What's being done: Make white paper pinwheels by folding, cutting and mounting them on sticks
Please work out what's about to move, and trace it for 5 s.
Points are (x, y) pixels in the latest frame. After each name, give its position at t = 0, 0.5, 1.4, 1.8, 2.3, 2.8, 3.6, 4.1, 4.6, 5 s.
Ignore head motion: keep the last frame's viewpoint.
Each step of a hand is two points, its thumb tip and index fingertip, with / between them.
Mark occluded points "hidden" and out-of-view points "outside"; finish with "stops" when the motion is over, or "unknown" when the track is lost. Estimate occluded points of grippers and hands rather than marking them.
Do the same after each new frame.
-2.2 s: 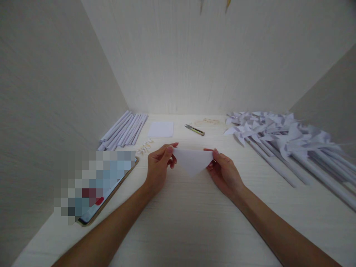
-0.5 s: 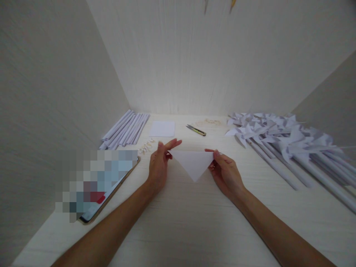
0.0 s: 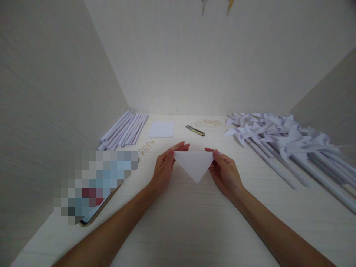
white square paper sheet: (195, 163) (196, 162) (194, 163) (193, 162) (193, 165) (197, 171) (199, 169) (203, 186) (204, 179) (210, 166)
left hand: (172, 146)/(184, 142) (173, 145)/(185, 145) (173, 146)/(186, 149) (174, 148)/(186, 149) (175, 149)/(186, 154) (182, 151)/(189, 160) (185, 156)/(184, 162) (200, 166)/(195, 182) (200, 167)/(192, 179) (189, 155)/(189, 166)
right hand: (213, 149)/(208, 152) (217, 147)/(207, 149) (215, 147)/(207, 151) (214, 147)/(207, 150) (214, 149)/(209, 156) (215, 150)/(211, 160) (218, 147)/(213, 156) (211, 155)/(212, 170) (215, 150)/(216, 164) (229, 146)/(226, 160)

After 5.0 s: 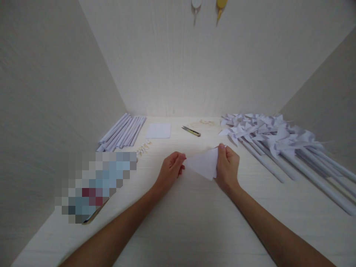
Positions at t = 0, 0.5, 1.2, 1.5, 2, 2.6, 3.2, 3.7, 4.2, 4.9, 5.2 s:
white square paper sheet: (205, 163) (204, 185) (186, 165) (197, 165) (202, 160) (201, 161) (198, 162) (189, 166) (191, 163) (185, 160) (183, 160)
left hand: (185, 153)/(185, 164) (197, 175)/(188, 179) (182, 157)/(174, 165) (187, 157)/(178, 165) (190, 162)/(183, 170) (186, 158)/(182, 167) (185, 154)/(184, 154) (182, 153)/(181, 153) (181, 150)/(182, 158) (166, 143)/(168, 148) (164, 141)/(167, 149)
right hand: (222, 144)/(219, 157) (195, 165)/(206, 173) (220, 153)/(230, 169) (225, 144)/(219, 157) (212, 151)/(213, 157) (213, 156)/(213, 142) (208, 155)/(211, 158) (198, 163)/(197, 169) (195, 168)/(196, 173) (196, 172)/(206, 176) (196, 173)/(207, 177)

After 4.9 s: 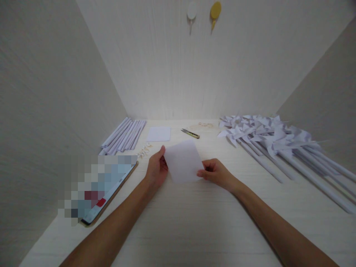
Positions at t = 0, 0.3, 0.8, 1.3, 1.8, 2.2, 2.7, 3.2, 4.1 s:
white square paper sheet: (184, 162) (183, 162) (187, 166) (191, 157) (194, 162) (201, 163) (203, 167) (203, 167) (194, 164)
left hand: (166, 146)/(168, 151) (164, 144)/(167, 152) (179, 152)/(179, 158) (187, 162)/(188, 152) (186, 164)/(193, 153) (179, 171)/(201, 162) (178, 171)/(199, 162) (190, 182)/(199, 157) (191, 164)/(191, 162)
right hand: (195, 173)/(206, 177) (195, 174)/(207, 178) (195, 167)/(197, 174) (200, 159)/(197, 162) (199, 159)/(198, 161) (199, 159)/(196, 156) (203, 154)/(199, 156) (201, 157)/(201, 155) (190, 173)/(192, 163)

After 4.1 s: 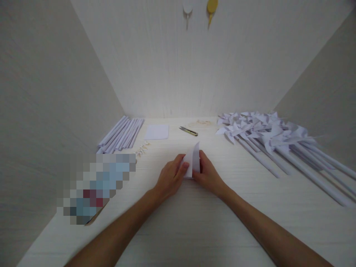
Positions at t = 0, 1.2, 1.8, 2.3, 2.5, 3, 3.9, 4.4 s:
white square paper sheet: (192, 161) (194, 168) stops
left hand: (188, 161)/(189, 159) (198, 177)/(188, 163) (198, 175)/(186, 168) (197, 173)/(185, 171) (197, 173)/(185, 171) (198, 173)/(186, 171) stops
right hand: (188, 171)/(190, 160) (195, 154)/(194, 157) (200, 155)/(194, 153) (199, 154)/(199, 156) (201, 153)/(200, 153) (202, 153)/(202, 155) (199, 152)/(196, 155) (200, 151)/(198, 158)

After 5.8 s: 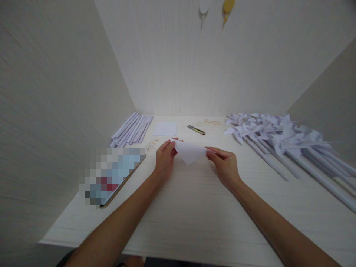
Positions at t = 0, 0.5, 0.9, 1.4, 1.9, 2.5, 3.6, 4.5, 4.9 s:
white square paper sheet: (190, 151) (197, 154) (195, 153) (197, 154) (198, 154) (197, 154) (196, 154) (200, 155) (202, 157)
left hand: (176, 141)/(178, 140) (181, 144)/(182, 145) (177, 142)/(180, 142) (179, 141)/(181, 142) (178, 142)/(181, 142) (178, 142)/(181, 142) (179, 142)/(185, 145) (183, 144)/(187, 146) (185, 145)/(189, 148)
right hand: (206, 151)/(205, 148) (212, 146)/(211, 146) (211, 147)/(210, 148) (212, 147)/(210, 147) (212, 146)/(211, 148) (211, 147)/(212, 148) (212, 147)/(212, 148) (202, 154)/(205, 147) (202, 154)/(205, 150)

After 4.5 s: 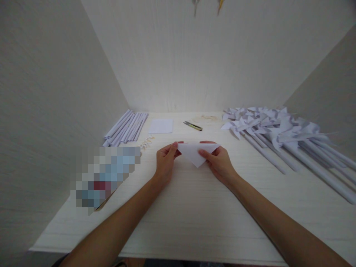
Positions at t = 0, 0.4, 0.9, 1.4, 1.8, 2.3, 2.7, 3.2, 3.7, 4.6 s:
right hand: (199, 150)/(201, 144) (199, 150)/(202, 147) (198, 151)/(202, 147) (199, 151)/(203, 147) (199, 151)/(203, 147) (208, 143)/(206, 142) (216, 139)/(213, 142) (214, 138)/(210, 139) (214, 139)/(212, 142) (216, 138)/(212, 141)

